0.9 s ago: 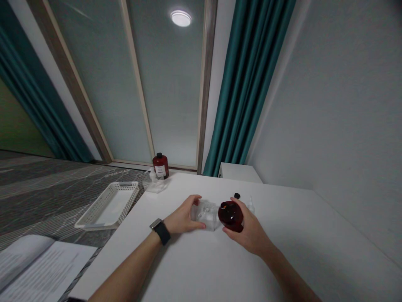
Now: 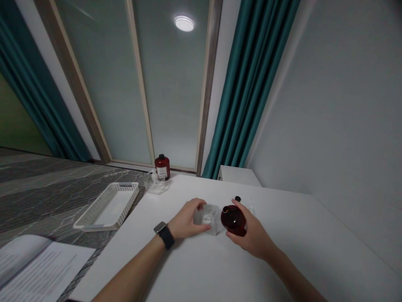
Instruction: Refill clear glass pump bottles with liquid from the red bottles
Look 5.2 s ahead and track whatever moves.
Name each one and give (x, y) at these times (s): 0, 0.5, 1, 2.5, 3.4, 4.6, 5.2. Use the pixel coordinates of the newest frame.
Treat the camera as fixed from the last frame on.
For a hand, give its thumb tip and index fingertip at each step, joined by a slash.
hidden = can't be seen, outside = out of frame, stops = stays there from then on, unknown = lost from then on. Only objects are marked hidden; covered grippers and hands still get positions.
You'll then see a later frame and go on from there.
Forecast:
clear square glass bottle without pump: (208, 219) (208, 221) (209, 222) (212, 226) stops
left hand: (208, 228)/(207, 207) (212, 236)/(210, 209) (213, 236)/(211, 211) (214, 238)/(212, 214) stops
right hand: (231, 231)/(231, 201) (234, 237)/(228, 206) (234, 237)/(226, 207) (238, 235)/(226, 205) stops

